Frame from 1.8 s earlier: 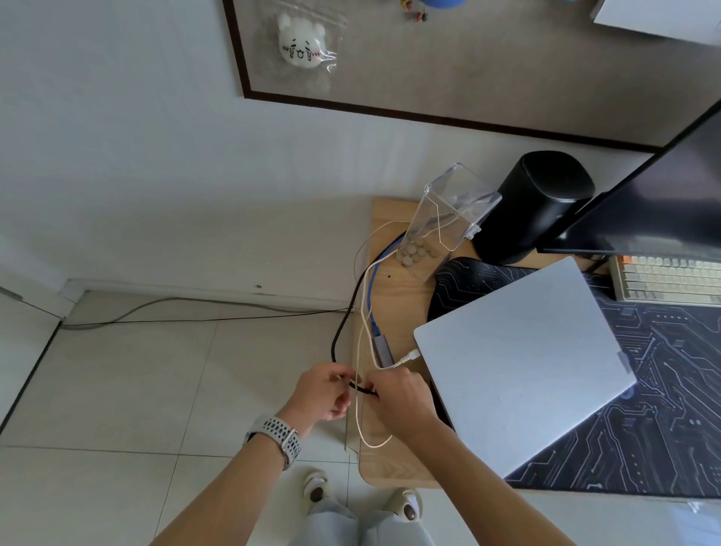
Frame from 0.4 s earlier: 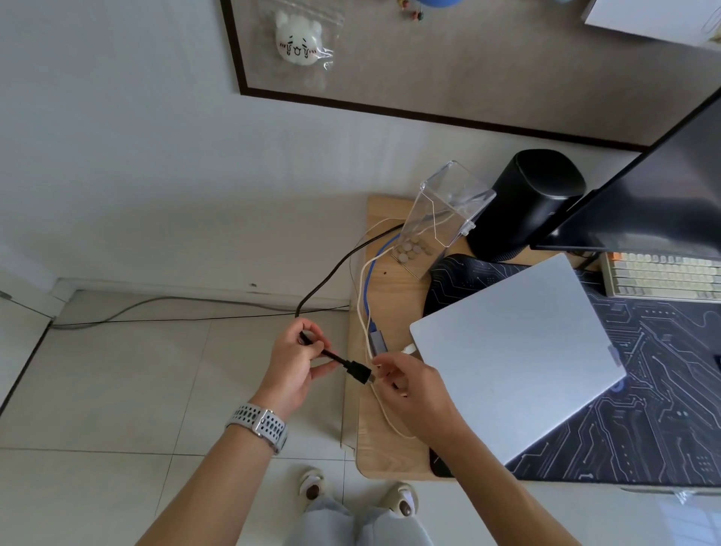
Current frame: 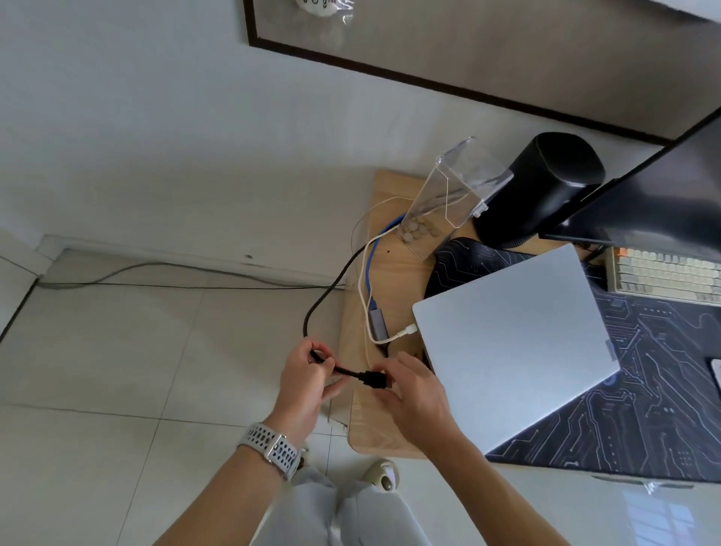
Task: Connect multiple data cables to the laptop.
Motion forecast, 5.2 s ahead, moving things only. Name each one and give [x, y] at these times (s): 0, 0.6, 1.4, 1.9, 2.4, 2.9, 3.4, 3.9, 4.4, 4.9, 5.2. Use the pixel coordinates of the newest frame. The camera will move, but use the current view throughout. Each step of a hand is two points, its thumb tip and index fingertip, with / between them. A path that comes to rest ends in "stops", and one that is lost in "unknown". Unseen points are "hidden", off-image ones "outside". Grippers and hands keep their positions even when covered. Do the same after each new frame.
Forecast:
thick black HDMI cable: [313, 306] [323, 329] [329, 311] [331, 314] [331, 311] [331, 307] [330, 310] [330, 309] [332, 308] [334, 297] [334, 297]
left hand: [330, 363]/[335, 354] [395, 371]/[389, 369] [412, 346]/[398, 351] [411, 346]/[398, 351] [409, 345]/[397, 349] [404, 347]/[398, 348] [410, 356]/[399, 349] [406, 351]/[403, 349] [402, 359]/[396, 350] [353, 356]/[338, 354] [364, 351]/[358, 348]
right hand: [371, 386]/[372, 372] [395, 380]/[385, 364] [433, 325]/[429, 293] [432, 323]/[429, 295] [431, 323]/[428, 296] [430, 323]/[427, 296] [430, 323]/[426, 296] [430, 324]/[427, 297] [429, 321]/[426, 294] [428, 327]/[427, 294] [414, 353]/[413, 357]

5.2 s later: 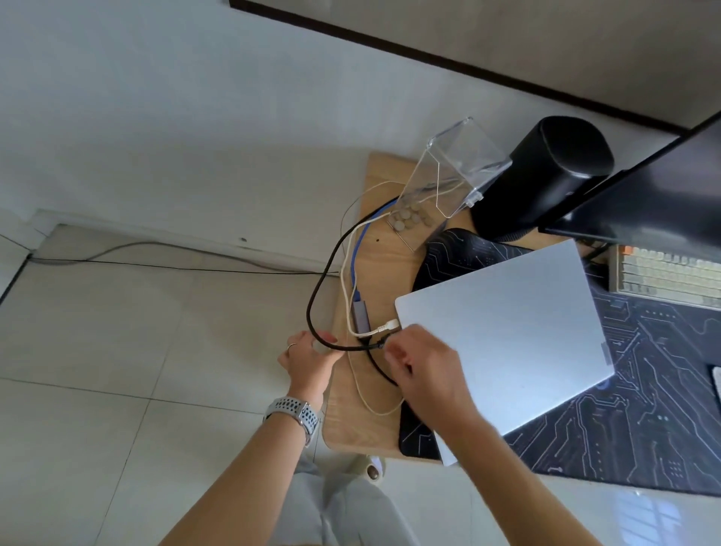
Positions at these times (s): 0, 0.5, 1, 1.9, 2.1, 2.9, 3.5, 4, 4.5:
grey USB network adapter with blue cable: [360, 315] [360, 315] [354, 321] [333, 332] [329, 333] [318, 333] [326, 326] [327, 321] [327, 320]
thin white audio cable: [358, 391] [358, 391] [358, 391] [336, 359] [330, 364] [350, 202] stops
left hand: [343, 343]/[337, 340] [355, 348]/[355, 344] [350, 357]/[361, 346] [331, 374]/[335, 374] [324, 375]/[332, 372] [312, 375]/[316, 361] [327, 367]/[327, 361] [375, 376]/[373, 371] [389, 365]/[388, 372]
right hand: [391, 350]/[390, 354] [364, 376]/[366, 367] [361, 405]/[359, 386] [343, 396]/[337, 386] [318, 408]/[333, 392] [377, 404]/[368, 389] [361, 411]/[354, 389] [383, 375]/[370, 369] [392, 373]/[374, 364]

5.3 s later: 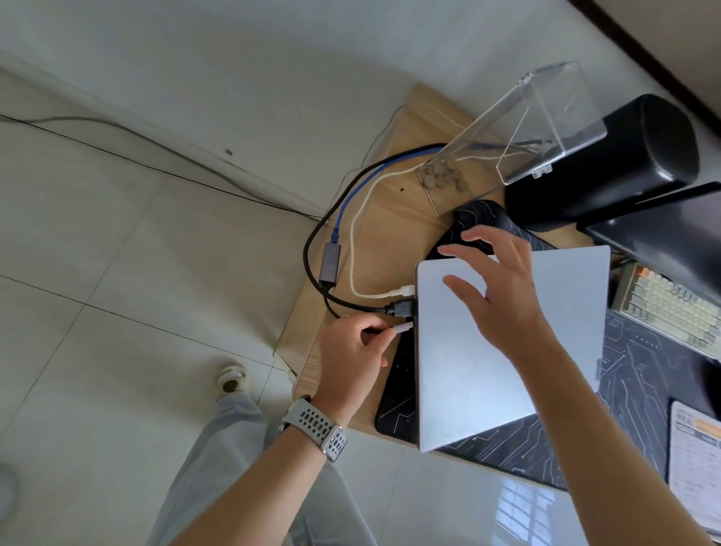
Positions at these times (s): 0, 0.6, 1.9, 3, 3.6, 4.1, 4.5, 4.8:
thin white audio cable: [375, 141] [375, 141] [375, 141] [375, 141] [375, 141] [375, 141] [321, 192] [303, 130]
left hand: [390, 325]/[393, 334] [396, 327]/[400, 327] [399, 322]/[408, 323] [228, 35]/[256, 38] [251, 107]/[253, 111] [272, 176]/[274, 176] [279, 188]/[282, 190] [277, 175]/[281, 175]
right hand: [447, 272]/[447, 251] [427, 264]/[424, 252] [425, 263]/[422, 251] [370, 118]/[389, 91] [269, 192]/[286, 203] [306, 218]/[314, 222] [314, 224]/[310, 220] [286, 193]/[278, 188]

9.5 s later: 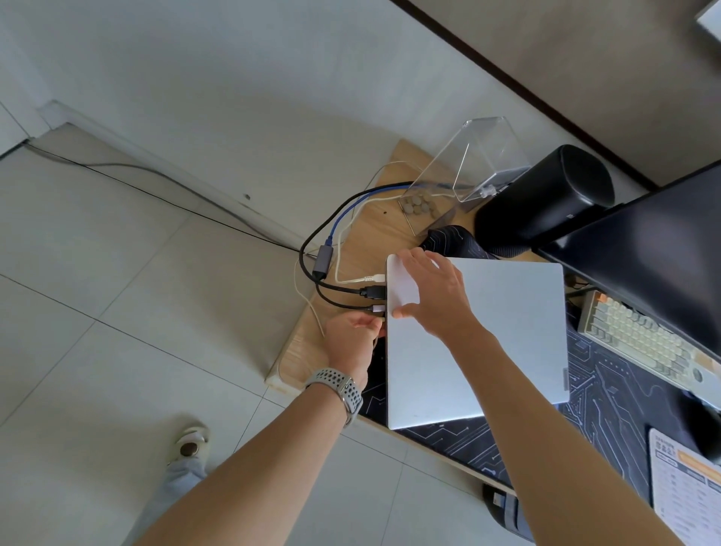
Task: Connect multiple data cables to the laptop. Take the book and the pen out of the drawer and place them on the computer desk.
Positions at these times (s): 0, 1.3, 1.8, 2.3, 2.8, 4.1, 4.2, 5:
thin white audio cable: [301, 295] hidden hidden hidden [337, 342] stops
wooden drawer with cream front: [313, 393] [313, 393] [313, 393] [313, 393] [313, 393] [313, 393] [313, 393] [321, 407]
left hand: [376, 325]/[383, 321] [580, 249]/[597, 251] outside outside outside [447, 511]/[403, 477] [431, 498]/[393, 463] [393, 479]/[387, 428]
right hand: [391, 310]/[402, 252] outside outside outside outside outside/[456, 501] [450, 545]/[430, 488] [414, 499]/[408, 447]

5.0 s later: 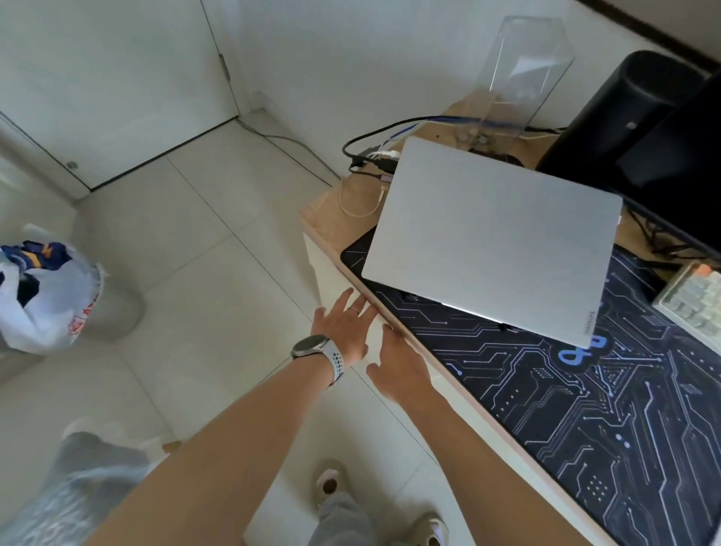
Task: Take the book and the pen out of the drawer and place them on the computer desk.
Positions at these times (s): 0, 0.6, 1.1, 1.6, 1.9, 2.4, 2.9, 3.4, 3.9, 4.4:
wooden drawer with cream front: [344, 310] [339, 335] [322, 353] [309, 365] [309, 358] stops
white exercise book with green title: hidden [244, 407] [244, 407] [244, 407] [249, 399] [258, 388] [253, 376] outside outside outside
left hand: [362, 344]/[373, 301] [309, 381]/[324, 344] [264, 403]/[281, 377] [244, 402]/[256, 386] [269, 357]/[266, 342] [254, 345]/[257, 337] [242, 337]/[243, 329] [430, 342]/[437, 336] outside outside
right hand: [371, 361]/[386, 324] [327, 397]/[331, 384] [287, 427]/[286, 431] [270, 443]/[266, 460] [341, 376]/[339, 379] [337, 388]/[351, 377] [363, 330]/[355, 316] [600, 340]/[598, 333] outside outside

